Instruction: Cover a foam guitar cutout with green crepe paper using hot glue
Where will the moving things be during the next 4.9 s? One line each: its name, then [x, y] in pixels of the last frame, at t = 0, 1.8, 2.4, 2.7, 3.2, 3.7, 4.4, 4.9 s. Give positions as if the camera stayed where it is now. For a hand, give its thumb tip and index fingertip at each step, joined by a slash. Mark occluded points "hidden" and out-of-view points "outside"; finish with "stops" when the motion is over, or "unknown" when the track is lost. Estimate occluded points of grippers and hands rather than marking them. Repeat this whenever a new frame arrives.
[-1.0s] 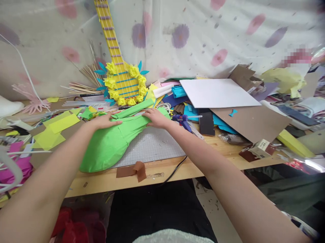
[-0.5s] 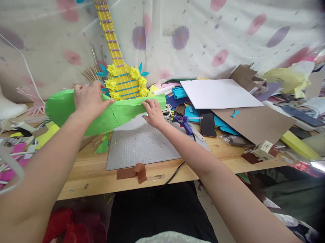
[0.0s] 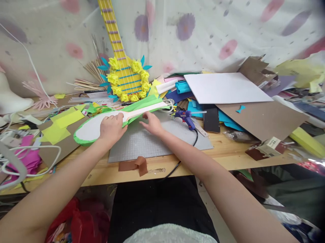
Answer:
foam guitar cutout with green crepe paper: [113, 122] [117, 123] [121, 117] [118, 120] [119, 120] [119, 122] stops
blue hot glue gun: [185, 116] [184, 116] [169, 110] [148, 120] [152, 117] [153, 116] [155, 116] [156, 115]
left hand: [125, 125]/[122, 119] [140, 120]/[138, 114] [137, 109]/[134, 104] [140, 112]/[136, 106] [139, 100]/[135, 103] [139, 100]/[133, 104] [139, 101]/[133, 105] [141, 103]/[137, 105]
right hand: [141, 121]/[142, 117] [179, 120]/[184, 119] [165, 115]/[164, 119] [143, 124]/[148, 127] [146, 121]/[148, 124] [148, 121]/[148, 121] [148, 120]/[151, 124] [149, 119]/[152, 123]

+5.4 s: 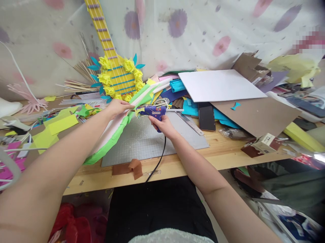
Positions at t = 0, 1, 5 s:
blue hot glue gun: [155, 112] [164, 111] [183, 117]
right hand: [147, 117]/[153, 123] [159, 116]/[162, 121] [139, 124]/[139, 117]

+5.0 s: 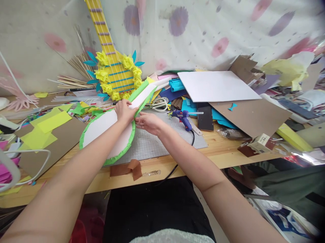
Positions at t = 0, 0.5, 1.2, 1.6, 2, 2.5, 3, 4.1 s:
foam guitar cutout with green crepe paper: [117, 127] [118, 122] [113, 124] [110, 126] [108, 128] stops
left hand: [136, 108]/[130, 105] [136, 107]/[129, 105] [133, 124]/[135, 112] [131, 129]/[135, 117] [132, 125]/[132, 115] [131, 123]/[133, 115] [130, 123]/[132, 115] [129, 127]/[128, 114]
right hand: [139, 124]/[138, 116] [144, 119]/[141, 112] [137, 124]/[133, 115] [148, 121]/[146, 117] [146, 118]/[144, 117] [146, 116]/[145, 116] [144, 116]/[145, 116] [133, 123]/[131, 120]

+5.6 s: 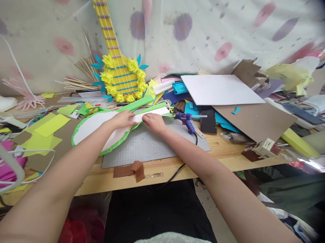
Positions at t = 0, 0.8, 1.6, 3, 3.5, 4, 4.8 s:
foam guitar cutout with green crepe paper: [112, 128] [105, 127] [110, 135] [110, 136] [110, 136] [116, 138] [116, 139]
white-handled scissors: [167, 105] [156, 110] [140, 128] [136, 131] [151, 123] [152, 124] [156, 127]
left hand: [137, 123]/[135, 118] [126, 107]/[120, 103] [119, 111]/[115, 108] [113, 113]/[113, 108] [116, 112]/[117, 109] [130, 120]/[135, 115] [132, 122]/[138, 116]
right hand: [143, 121]/[144, 122] [160, 107]/[159, 107] [133, 129]/[143, 133] [129, 131]/[140, 138] [151, 126]/[157, 124] [147, 120]/[142, 115] [146, 123]/[144, 122]

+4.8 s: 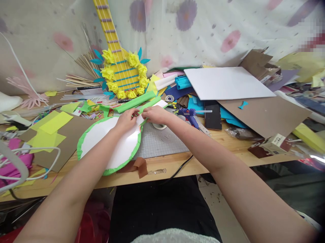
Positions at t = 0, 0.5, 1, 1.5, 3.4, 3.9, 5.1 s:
left hand: [134, 118]/[139, 112] [136, 116]/[140, 113] [140, 120]/[141, 114] [135, 119]/[139, 114] [129, 116]/[134, 112] [127, 115]/[133, 113] [121, 115]/[126, 109]
right hand: [148, 119]/[145, 119] [148, 116]/[147, 117] [147, 115]/[144, 114] [181, 121]/[184, 128] [138, 125]/[143, 115] [138, 123]/[140, 113] [183, 120]/[187, 120]

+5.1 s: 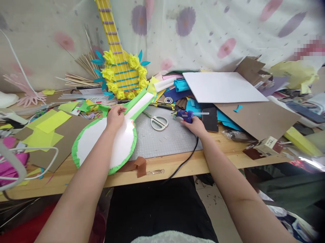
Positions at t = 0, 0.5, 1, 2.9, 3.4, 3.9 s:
blue hot glue gun: [185, 116] [157, 114] [153, 116] hidden hidden [154, 113]
left hand: [121, 115]/[125, 110] [113, 111]/[114, 106] [109, 98]/[109, 107] [100, 100]/[104, 107] stops
right hand: [181, 122]/[185, 121] [154, 118]/[157, 123] [150, 119]/[155, 125] unknown

